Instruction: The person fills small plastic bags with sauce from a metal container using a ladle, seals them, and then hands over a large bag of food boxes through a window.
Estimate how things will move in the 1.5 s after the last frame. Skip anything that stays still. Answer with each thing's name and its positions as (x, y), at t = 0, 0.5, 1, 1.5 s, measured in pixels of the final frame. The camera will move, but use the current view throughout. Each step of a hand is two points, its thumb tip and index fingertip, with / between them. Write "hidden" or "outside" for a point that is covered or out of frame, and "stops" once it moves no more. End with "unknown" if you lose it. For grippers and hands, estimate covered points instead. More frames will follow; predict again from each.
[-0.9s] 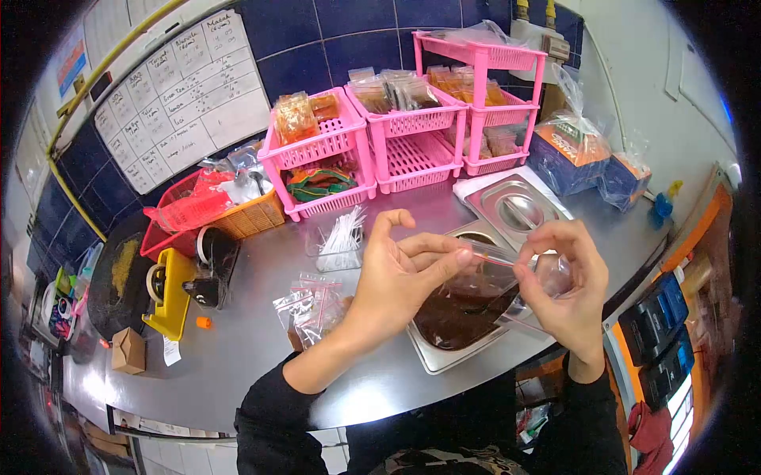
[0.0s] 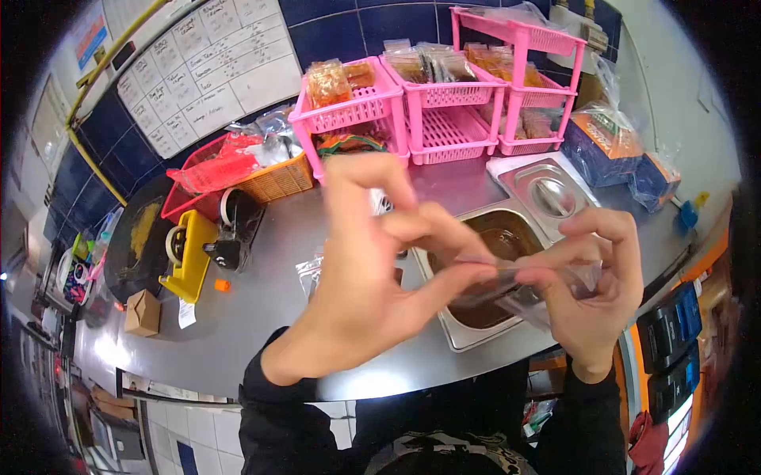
small clear plastic zip bag: (535, 289) (545, 296) (501, 259) (484, 238)
left hand: (469, 264)/(409, 200) (420, 282)/(417, 225) (505, 254)/(486, 217) (486, 238)/(444, 210)
right hand: (535, 258)/(569, 210) (537, 248)/(561, 221) (543, 242)/(584, 221) (482, 261)/(488, 224)

